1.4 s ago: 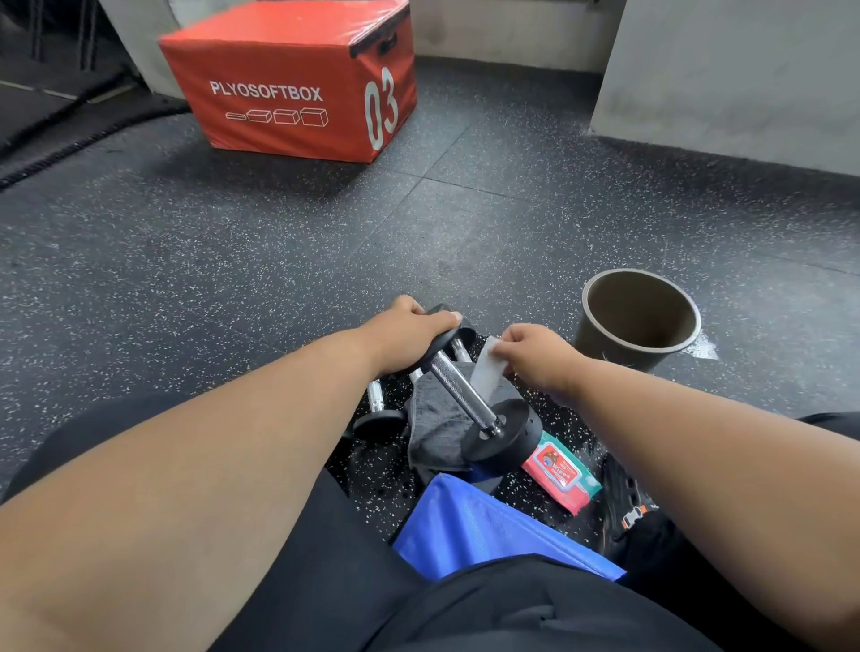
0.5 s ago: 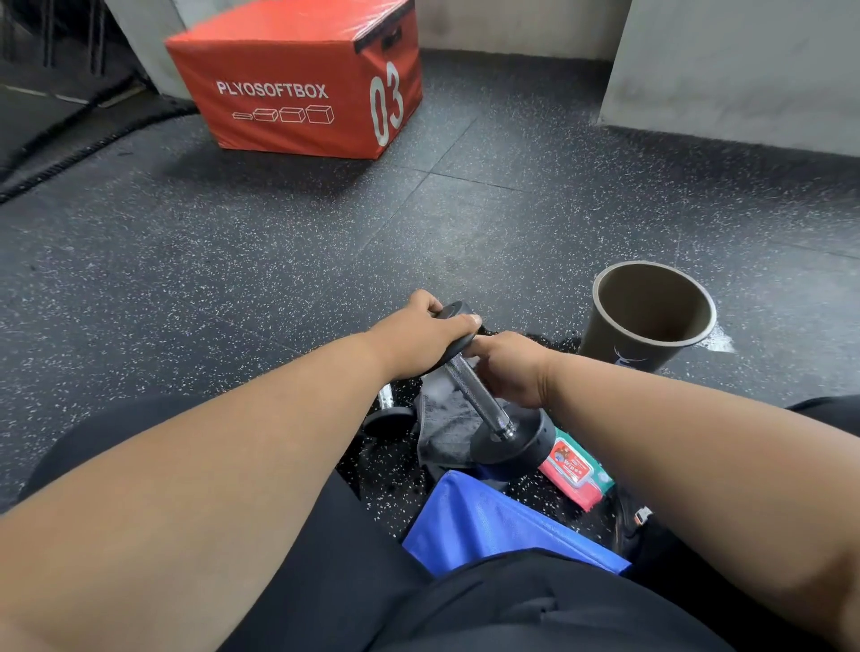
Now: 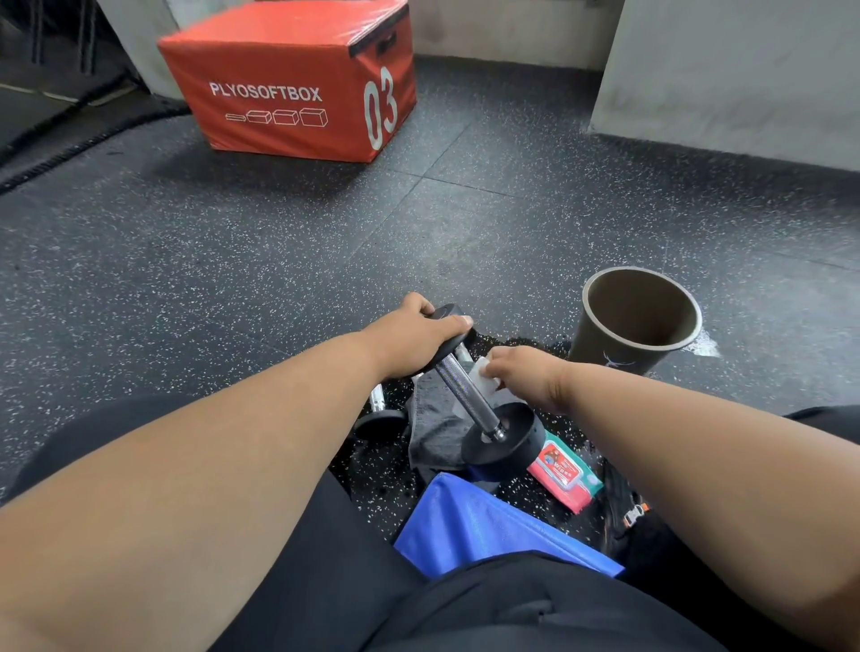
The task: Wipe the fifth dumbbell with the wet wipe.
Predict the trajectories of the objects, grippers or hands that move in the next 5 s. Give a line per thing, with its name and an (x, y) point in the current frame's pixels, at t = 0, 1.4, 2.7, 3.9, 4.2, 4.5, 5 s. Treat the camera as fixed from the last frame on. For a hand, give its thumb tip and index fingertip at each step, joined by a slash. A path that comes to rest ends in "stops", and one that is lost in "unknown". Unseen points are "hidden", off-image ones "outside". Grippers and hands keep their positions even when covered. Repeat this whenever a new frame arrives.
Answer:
white wet wipe: (482, 375) (479, 422) (475, 441) (488, 429) stops
left hand: (472, 318)/(436, 322) (469, 318)/(434, 322) (480, 323)/(441, 322) (489, 327)/(448, 319) stops
right hand: (496, 382)/(484, 383) (476, 425)/(474, 382) (474, 444)/(471, 418) (511, 419)/(492, 393) (497, 432)/(482, 397) (480, 440)/(483, 393) (486, 433)/(481, 402)

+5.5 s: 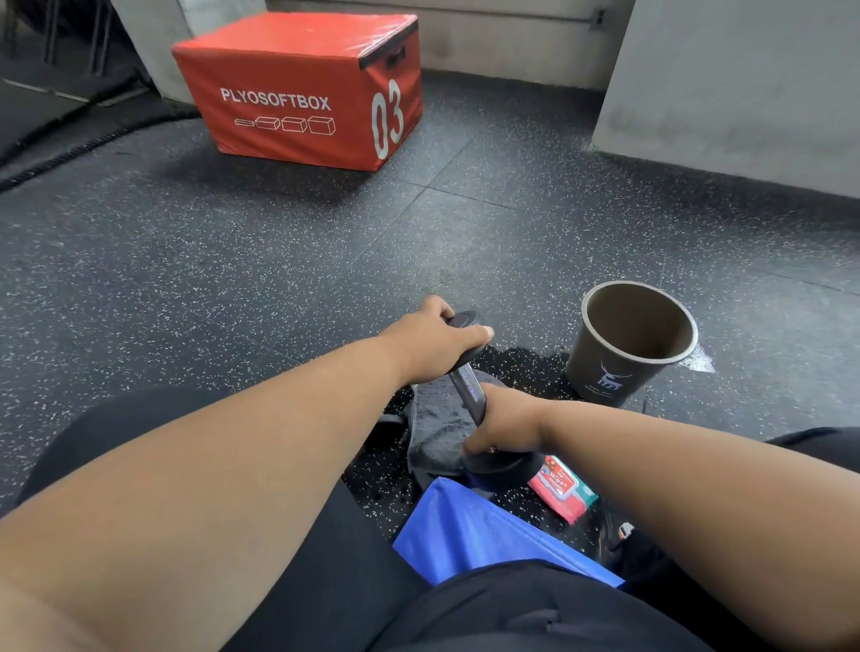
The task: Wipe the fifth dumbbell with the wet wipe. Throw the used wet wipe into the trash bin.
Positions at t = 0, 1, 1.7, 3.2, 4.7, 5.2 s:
black dumbbell with chrome handle: (474, 399) (475, 401) (474, 402) (473, 398) (499, 378) (536, 324)
left hand: (493, 334)/(453, 324) (489, 332)/(449, 326) (489, 332)/(449, 322) (488, 329)/(448, 326) (488, 268)/(468, 288) (451, 284)/(429, 293)
right hand: (469, 452)/(473, 422) (493, 428)/(482, 424) (481, 452)/(476, 410) (487, 445)/(477, 415) (476, 367)/(497, 382) (520, 321)/(535, 331)

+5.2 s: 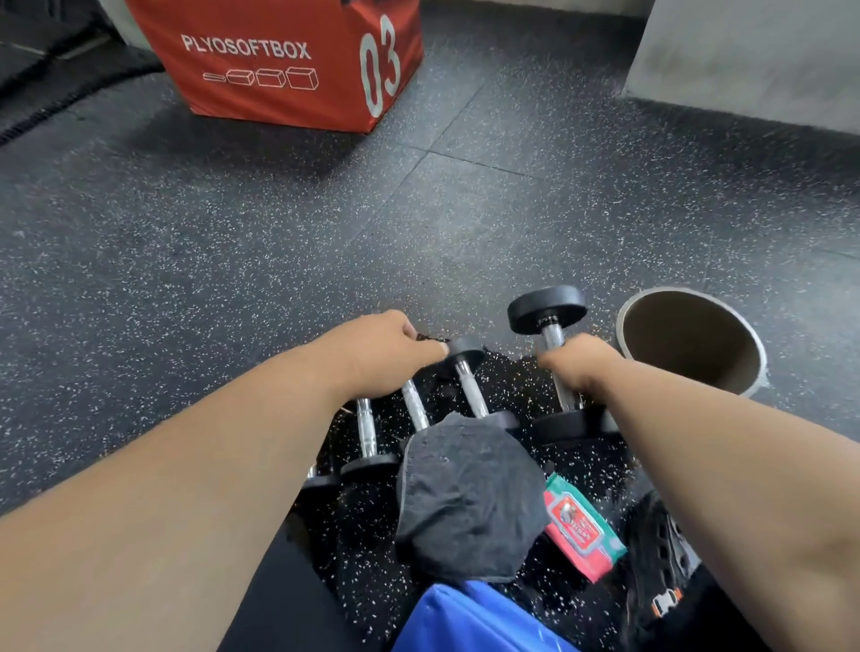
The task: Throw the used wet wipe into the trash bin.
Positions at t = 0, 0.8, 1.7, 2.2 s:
black dumbbell with chrome handle: (560, 364) (522, 380) (523, 396) (523, 396)
white wet wipe: hidden hidden (588, 356) (728, 361)
left hand: (446, 343)/(417, 345) (431, 338)/(412, 343) (482, 372)/(450, 368) (505, 424)/(472, 420)
right hand: (540, 359)/(558, 370) (509, 378)/(528, 384) (573, 331)/(563, 336) (730, 335)/(716, 344)

